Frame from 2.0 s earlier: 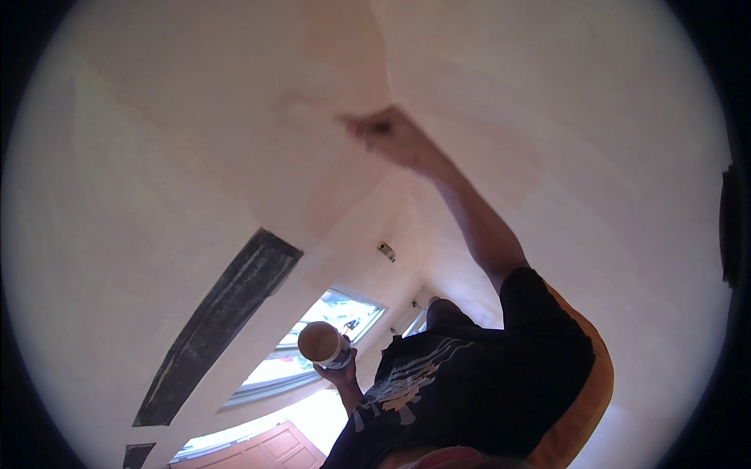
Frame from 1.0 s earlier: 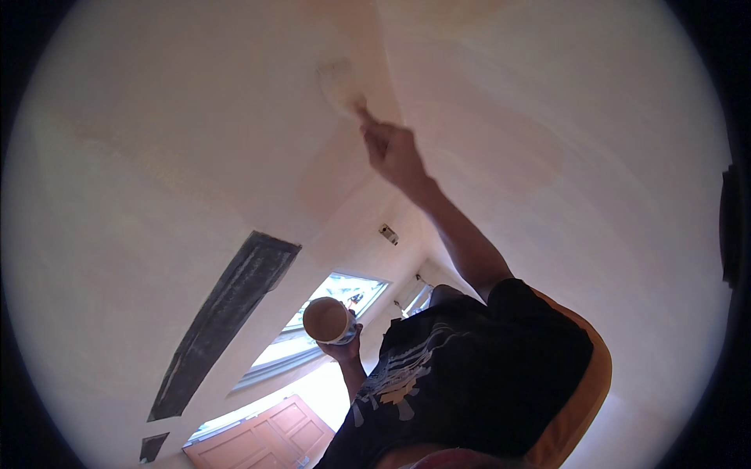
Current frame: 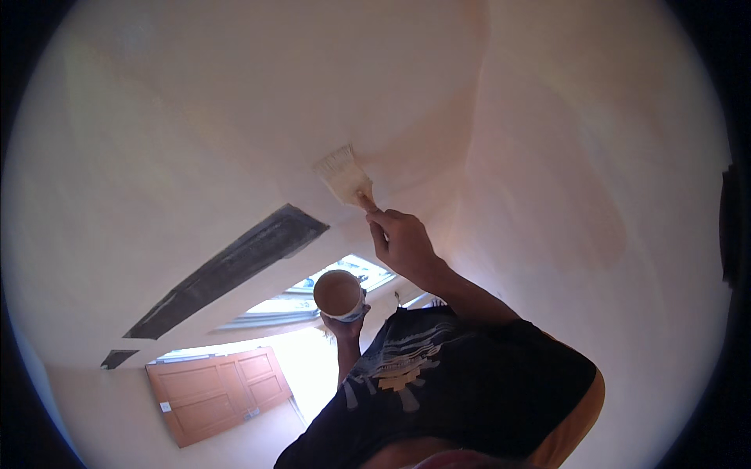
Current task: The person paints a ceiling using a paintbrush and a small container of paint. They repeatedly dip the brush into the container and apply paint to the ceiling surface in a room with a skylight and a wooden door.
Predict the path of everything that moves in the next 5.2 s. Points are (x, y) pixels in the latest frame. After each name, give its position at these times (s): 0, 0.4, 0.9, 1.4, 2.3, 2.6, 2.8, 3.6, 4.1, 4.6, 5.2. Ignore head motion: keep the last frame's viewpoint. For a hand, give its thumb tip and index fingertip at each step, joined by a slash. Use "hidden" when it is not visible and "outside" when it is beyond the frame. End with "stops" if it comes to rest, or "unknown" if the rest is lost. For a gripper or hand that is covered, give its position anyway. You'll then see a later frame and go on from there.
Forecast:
paintbrush with orange-tipped handle: (361, 196) (353, 144) (347, 161) (376, 155) (396, 155) (412, 173) (407, 171) (417, 173) (416, 170) (417, 170) (439, 147)
small white paint container: (340, 295) (342, 300) (343, 304) (348, 311) (353, 312) (358, 312) (363, 314) (359, 325) (353, 325) stops
left hand: (364, 302)/(342, 280) (368, 308)/(341, 286) (370, 313)/(344, 289) (377, 315)/(347, 295) (386, 318)/(354, 295) (390, 323)/(357, 297) (390, 323)/(355, 300) (376, 326)/(358, 309) (353, 329)/(348, 308) (360, 332)/(345, 312) (340, 334)/(343, 312)
right hand: (373, 224)/(361, 196) (370, 164)/(362, 183) (363, 181)/(365, 201) (386, 167)/(388, 194) (407, 173)/(406, 191) (419, 189)/(419, 213) (414, 185)/(413, 197) (420, 193)/(425, 201) (422, 192)/(431, 198) (423, 194)/(435, 201) (441, 168)/(446, 174)

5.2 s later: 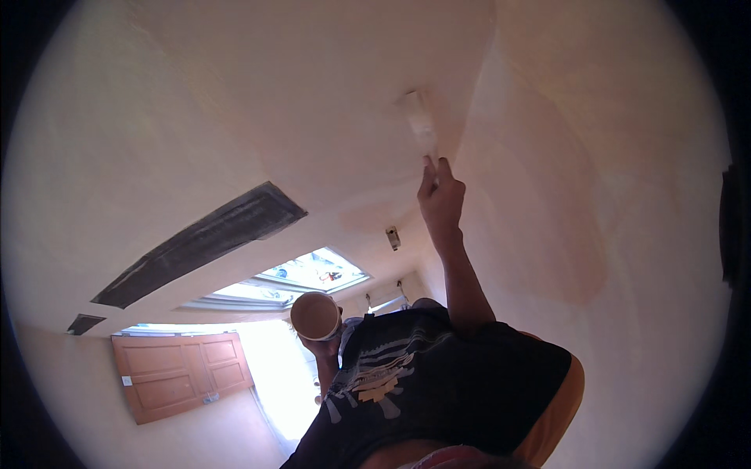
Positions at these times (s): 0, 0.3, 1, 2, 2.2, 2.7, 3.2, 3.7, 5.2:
paintbrush with orange-tipped handle: (427, 142) (372, 169) (351, 192) (441, 177) (434, 171) (427, 174) (329, 210) (382, 206) (433, 191)
left hand: (304, 322)/(309, 300) (310, 324)/(311, 301) (298, 331)/(313, 308) (292, 329)/(304, 306) (293, 335)/(305, 312) (288, 323)/(306, 300) (318, 328)/(308, 304) (291, 329)/(303, 307) (316, 330)/(308, 306)
right hand: (427, 163)/(431, 170) (376, 187)/(384, 189) (363, 211)/(368, 211) (444, 194)/(453, 182) (422, 194)/(433, 176) (430, 195)/(434, 183) (341, 236)/(339, 218) (387, 214)/(387, 234) (431, 197)/(431, 221)

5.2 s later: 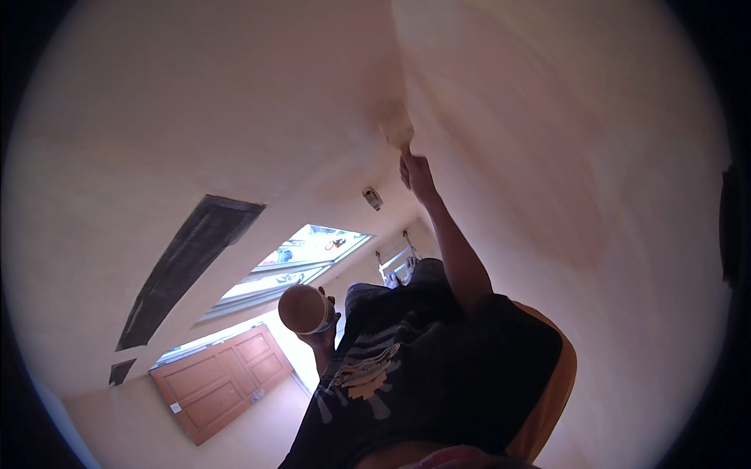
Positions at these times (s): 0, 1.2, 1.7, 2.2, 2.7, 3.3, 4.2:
paintbrush with orange-tipped handle: (402, 138) (402, 147) (337, 184) (318, 203) (286, 190) (280, 181) (248, 276)
small white paint container: (305, 311) (308, 313) (310, 309) (296, 316) (301, 303) (301, 302) (274, 269)
left hand: (313, 316)/(303, 291) (299, 316)/(302, 292) (309, 314)/(308, 294) (307, 319)/(294, 302) (312, 310)/(299, 294) (297, 317)/(295, 295) (255, 290)/(256, 264)
right hand: (402, 145)/(409, 171) (405, 148)/(414, 175) (339, 192)/(353, 212) (322, 216)/(328, 220) (287, 208)/(302, 211) (296, 207)/(306, 203) (253, 266)/(248, 259)

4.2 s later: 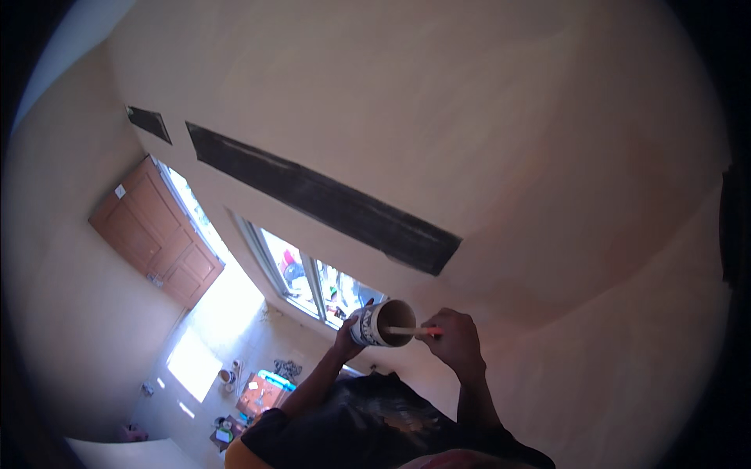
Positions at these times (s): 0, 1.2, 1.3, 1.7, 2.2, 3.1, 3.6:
paintbrush with orange-tipped handle: (406, 331) (340, 301) (354, 295) (391, 287) (391, 317) (435, 292) (567, 218)
small white paint container: (383, 325) (330, 296) (336, 296) (364, 303) (370, 301) (397, 277) (456, 221)
left hand: (355, 317)/(369, 301) (291, 272)/(328, 256) (302, 279)/(333, 265) (329, 290)/(360, 287) (334, 294)/(365, 292) (364, 270)/(397, 265) (400, 197)/(449, 204)
right hand: (422, 334)/(426, 327) (346, 308)/(345, 293) (357, 303)/(360, 289) (387, 294)/(397, 287) (391, 318)/(393, 313) (436, 304)/(450, 296) (591, 218)/(610, 203)

